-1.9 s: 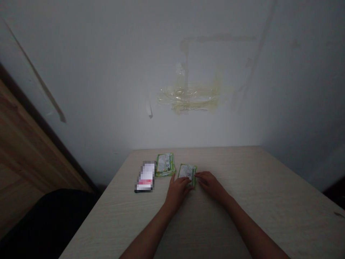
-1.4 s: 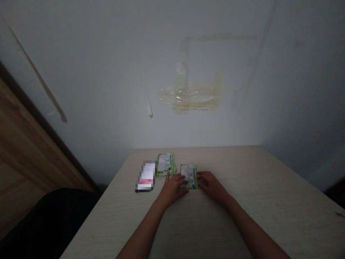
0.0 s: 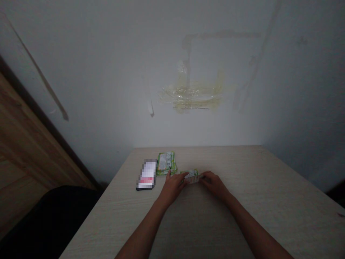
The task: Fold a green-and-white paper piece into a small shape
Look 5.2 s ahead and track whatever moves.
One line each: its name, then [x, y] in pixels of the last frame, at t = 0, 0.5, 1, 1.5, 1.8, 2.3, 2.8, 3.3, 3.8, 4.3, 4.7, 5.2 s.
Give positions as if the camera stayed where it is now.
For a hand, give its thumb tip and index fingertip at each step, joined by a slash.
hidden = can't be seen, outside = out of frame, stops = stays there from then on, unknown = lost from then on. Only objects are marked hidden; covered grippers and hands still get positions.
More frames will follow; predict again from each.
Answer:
left hand: [187, 182]/[189, 174] [186, 181]/[188, 180] [187, 182]/[190, 182] [192, 187]/[195, 185] [189, 185]/[191, 182] [188, 185]/[191, 181] [188, 185]/[191, 182] [188, 186]/[191, 182] stops
right hand: [201, 180]/[200, 179] [199, 179]/[197, 179] [197, 182]/[194, 180] [202, 180]/[197, 178] [201, 180]/[196, 176] [199, 180]/[195, 175] [198, 181]/[194, 176] [199, 180]/[195, 172] [199, 180]/[195, 172] [198, 180]/[195, 173] [199, 181]/[195, 175] [199, 180]/[197, 176]

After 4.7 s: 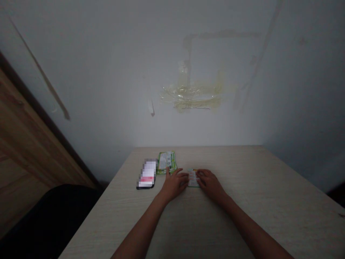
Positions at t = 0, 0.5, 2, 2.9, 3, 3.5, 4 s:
left hand: [187, 185]/[191, 182] [190, 183]/[189, 181] [191, 183]/[192, 178] [195, 185]/[195, 175] stops
right hand: [199, 180]/[195, 174] [199, 180]/[197, 176] [202, 183]/[201, 186] [203, 180]/[201, 180] [203, 179]/[201, 179] [201, 172]/[201, 171] [201, 169]/[201, 168]

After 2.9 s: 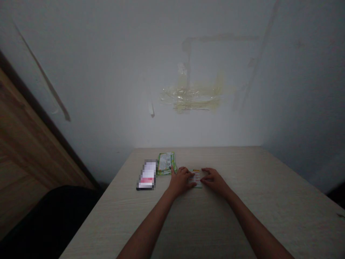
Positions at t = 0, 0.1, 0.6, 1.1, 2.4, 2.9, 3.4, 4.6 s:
right hand: [203, 181]/[201, 181] [202, 180]/[201, 180] [201, 173]/[200, 172] [201, 170]/[200, 169] [199, 169]/[198, 168] [199, 170]/[199, 170] [200, 176]/[200, 176] [203, 185]/[203, 186]

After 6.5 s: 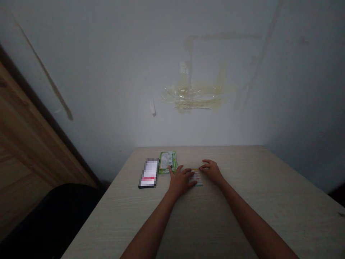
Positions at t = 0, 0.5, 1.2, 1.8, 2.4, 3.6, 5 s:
right hand: [200, 168]/[200, 168] [201, 173]/[201, 172] [203, 183]/[203, 183] [203, 184]/[203, 183] [202, 177]/[201, 176] [200, 168]/[200, 167] [202, 178]/[202, 178]

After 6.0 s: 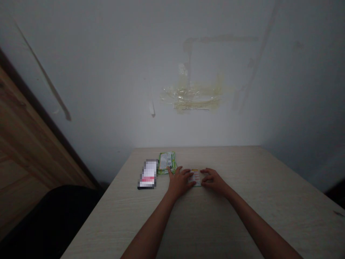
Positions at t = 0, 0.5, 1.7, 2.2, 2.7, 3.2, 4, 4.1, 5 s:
right hand: [202, 184]/[202, 184] [202, 183]/[201, 183] [200, 169]/[198, 168] [200, 178]/[200, 178] [201, 185]/[201, 184] [202, 186]/[202, 185] [200, 174]/[198, 174] [199, 173]/[198, 172] [200, 175]/[198, 169]

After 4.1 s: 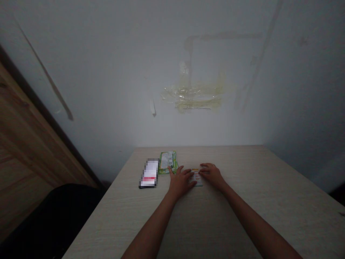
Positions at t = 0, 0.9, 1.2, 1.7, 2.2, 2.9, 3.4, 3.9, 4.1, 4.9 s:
left hand: [196, 182]/[196, 174] [196, 182]/[195, 174] [194, 184]/[193, 175] [193, 185]/[193, 177] [192, 178]/[192, 178] [191, 180]/[188, 163] [193, 181]/[194, 175] [191, 181]/[195, 176] stops
right hand: [200, 173]/[199, 172] [201, 175]/[199, 169] [201, 182]/[199, 172] [201, 182]/[198, 174] [199, 180]/[197, 175] [207, 172]/[203, 165] [205, 179]/[198, 175] [202, 182]/[199, 176] [202, 186]/[198, 176] [201, 186]/[197, 178]

